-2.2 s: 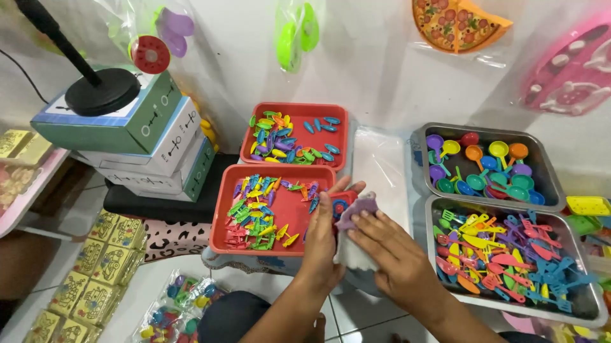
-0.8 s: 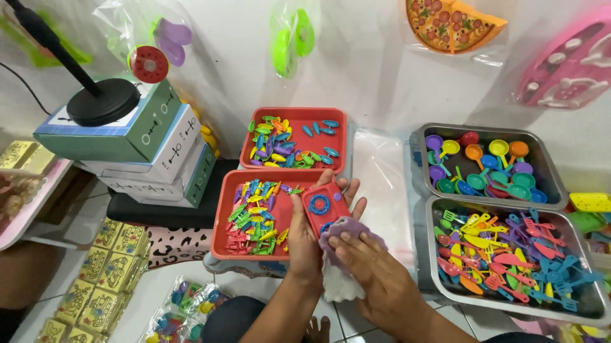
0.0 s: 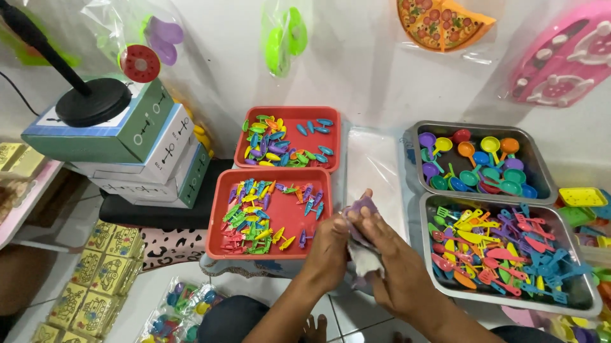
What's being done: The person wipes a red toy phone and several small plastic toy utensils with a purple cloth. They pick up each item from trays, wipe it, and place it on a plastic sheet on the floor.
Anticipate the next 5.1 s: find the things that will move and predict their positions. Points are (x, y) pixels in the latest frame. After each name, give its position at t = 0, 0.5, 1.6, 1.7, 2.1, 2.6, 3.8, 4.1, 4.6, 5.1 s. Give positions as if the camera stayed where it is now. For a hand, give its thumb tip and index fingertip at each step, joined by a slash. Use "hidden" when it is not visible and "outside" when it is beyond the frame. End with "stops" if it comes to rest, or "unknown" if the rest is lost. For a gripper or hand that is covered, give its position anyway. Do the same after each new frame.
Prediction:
red toy with blue rings: (337, 222) (348, 231) (340, 220) (342, 221) (346, 222) (351, 219) (341, 231) (328, 228) (338, 233) (356, 260)
purple cloth: (362, 238) (371, 228) (357, 254) (353, 259) (350, 269) (358, 269) (386, 237) (407, 241) (397, 253) (373, 223)
left hand: (339, 219)/(368, 220) (325, 206)/(341, 240) (310, 214)/(346, 189) (315, 216)/(349, 191) (308, 216)/(354, 193) (320, 223)/(365, 197) (365, 229)/(363, 227) (360, 232)/(351, 221) (366, 239)/(362, 228) (335, 214)/(369, 198)
right hand: (369, 270)/(364, 222) (374, 256)/(380, 206) (369, 261)/(349, 234) (357, 276)/(343, 259) (346, 288)/(339, 261) (345, 299)/(360, 264) (392, 240)/(413, 234) (395, 244)/(421, 233) (397, 247)/(401, 240) (369, 257)/(379, 253)

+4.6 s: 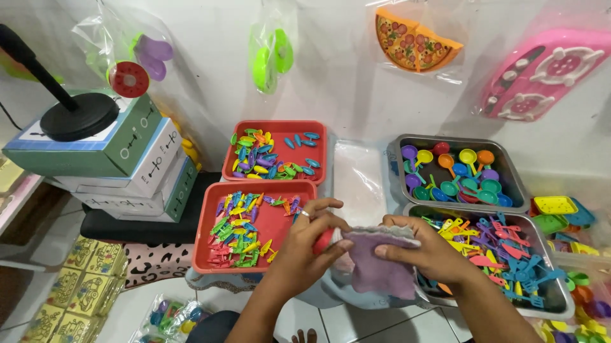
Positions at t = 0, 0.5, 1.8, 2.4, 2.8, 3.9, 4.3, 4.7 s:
red toy with blue rings: (324, 241) (342, 268) (339, 237) (331, 247) (339, 256) (326, 235) (323, 235) (317, 234)
purple cloth: (381, 260) (357, 232) (359, 253) (364, 246) (362, 255) (351, 264) (351, 264) (346, 273)
left hand: (350, 246)/(346, 236) (321, 223)/(354, 208) (320, 243)/(354, 207) (299, 223)/(340, 200) (321, 236)/(361, 212) (296, 218)/(337, 201) (292, 214)/(333, 201) (283, 215)/(325, 200)
right hand: (381, 254)/(385, 248) (354, 264)/(363, 261) (346, 275)/(346, 262) (352, 262)/(351, 250) (348, 270)/(350, 257) (345, 272)/(340, 247) (346, 276)/(345, 243) (340, 283)/(338, 256)

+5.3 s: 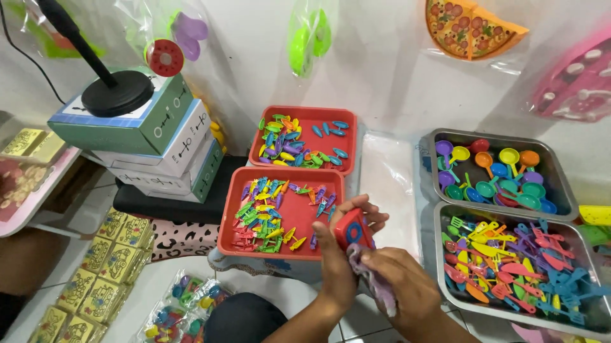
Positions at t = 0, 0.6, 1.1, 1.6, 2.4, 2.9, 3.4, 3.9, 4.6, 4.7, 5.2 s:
red toy with blue rings: (353, 234) (371, 243) (361, 242) (341, 226) (352, 216) (371, 221) (362, 221) (382, 244) (379, 238) (377, 239) (375, 234)
purple cloth: (373, 277) (395, 248) (382, 250) (392, 245) (410, 244) (385, 248) (374, 253) (399, 245) (405, 241) (408, 244) (396, 252)
left hand: (312, 227)/(368, 198) (349, 226)/(387, 201) (351, 206)/(373, 194) (307, 198)/(336, 180) (332, 199)/(353, 177) (355, 218)/(379, 199) (346, 213)/(369, 192) (375, 230)/(392, 206) (374, 225)/(394, 206) (365, 221)/(389, 201) (363, 221)/(388, 200)
right hand: (362, 279)/(367, 258) (384, 249)/(405, 226) (379, 262)/(371, 234) (396, 238)/(393, 220) (415, 227)/(422, 216) (376, 261)/(372, 236) (375, 273)/(363, 243) (393, 247)/(389, 222) (403, 246)/(400, 220) (400, 239)/(397, 228) (390, 257)/(388, 235)

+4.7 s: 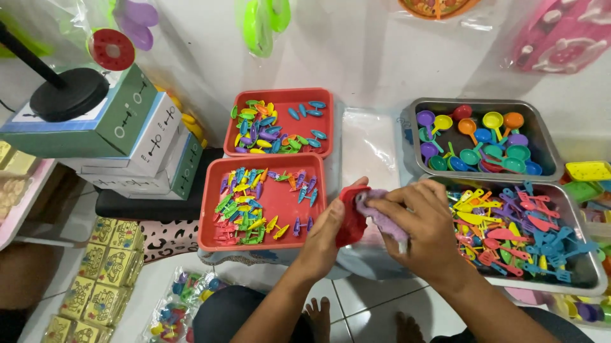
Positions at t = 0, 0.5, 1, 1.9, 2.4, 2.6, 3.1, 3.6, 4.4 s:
red toy with blue rings: (351, 216) (352, 211) (354, 201) (346, 201) (342, 203) (341, 204) (339, 203) (333, 202) (340, 200)
purple cloth: (382, 218) (372, 228) (367, 229) (355, 243) (360, 234) (360, 233) (387, 221) (360, 229) (354, 234)
left hand: (336, 200)/(362, 176) (334, 200)/(361, 175) (336, 202)/(357, 173) (324, 196)/(349, 169) (320, 196)/(347, 168) (319, 196)/(346, 167) (313, 196)/(340, 166) stops
right hand: (374, 215)/(370, 203) (367, 233)/(362, 211) (359, 237)/(356, 212) (354, 252)/(344, 233) (357, 247)/(347, 223) (358, 240)/(350, 220) (385, 228)/(378, 206) (365, 244)/(344, 213) (353, 246)/(338, 221)

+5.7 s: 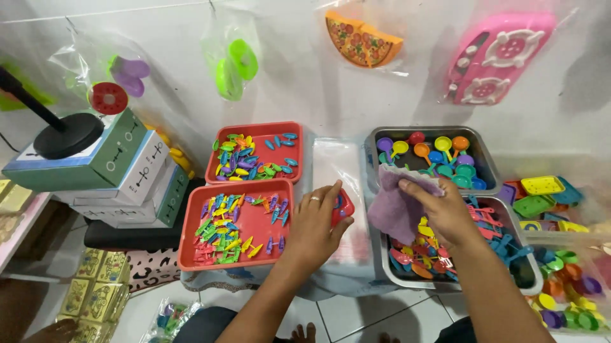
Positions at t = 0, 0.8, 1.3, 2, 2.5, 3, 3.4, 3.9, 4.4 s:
red toy with blue rings: (341, 207) (324, 208) stops
purple cloth: (401, 202) (308, 213) (300, 212) (287, 211) (311, 232) (305, 229) (311, 224) (304, 223) (317, 235)
small orange toy pot: hidden hidden hidden (525, 218) (316, 219) (316, 216) (328, 214) (330, 213) (321, 222)
left hand: (352, 221)/(338, 182) (305, 217)/(300, 200) unknown
right hand: (397, 184)/(400, 179) (540, 209)/(539, 187) (553, 279)/(551, 272) (534, 232)/(537, 215) (314, 235)/(314, 205) (314, 236)/(314, 203) (326, 231)/(326, 202) (328, 232)/(333, 201) (318, 244)/(317, 219)

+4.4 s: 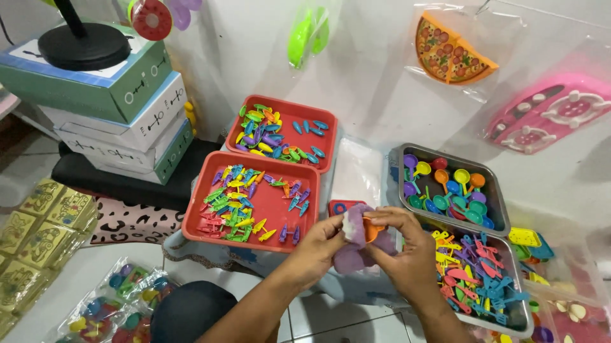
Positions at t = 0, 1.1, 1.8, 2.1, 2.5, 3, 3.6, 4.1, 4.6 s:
purple cloth: (359, 240) (354, 223) (356, 222) (356, 228) (356, 228) (359, 232) (372, 255) (371, 242) (369, 241)
small orange toy pot: (371, 229) (375, 231) (372, 227) (372, 222) (374, 233) (381, 232) (388, 237) hidden hidden
left hand: (353, 232)/(366, 223) (347, 235)/(346, 232) (347, 236)/(344, 238) (353, 233)/(358, 228) (353, 242)/(354, 240) (356, 245)/(358, 239) (366, 254)/(372, 248) (367, 252)/(366, 259) (365, 258)/(358, 262)
right hand: (362, 250)/(371, 226) (361, 251)/(369, 215) (374, 246)/(377, 225) (380, 240)/(380, 219) (380, 244)/(376, 226) (382, 249)/(378, 228) (388, 245)/(380, 228) (381, 250)/(384, 236) (384, 250)/(380, 238)

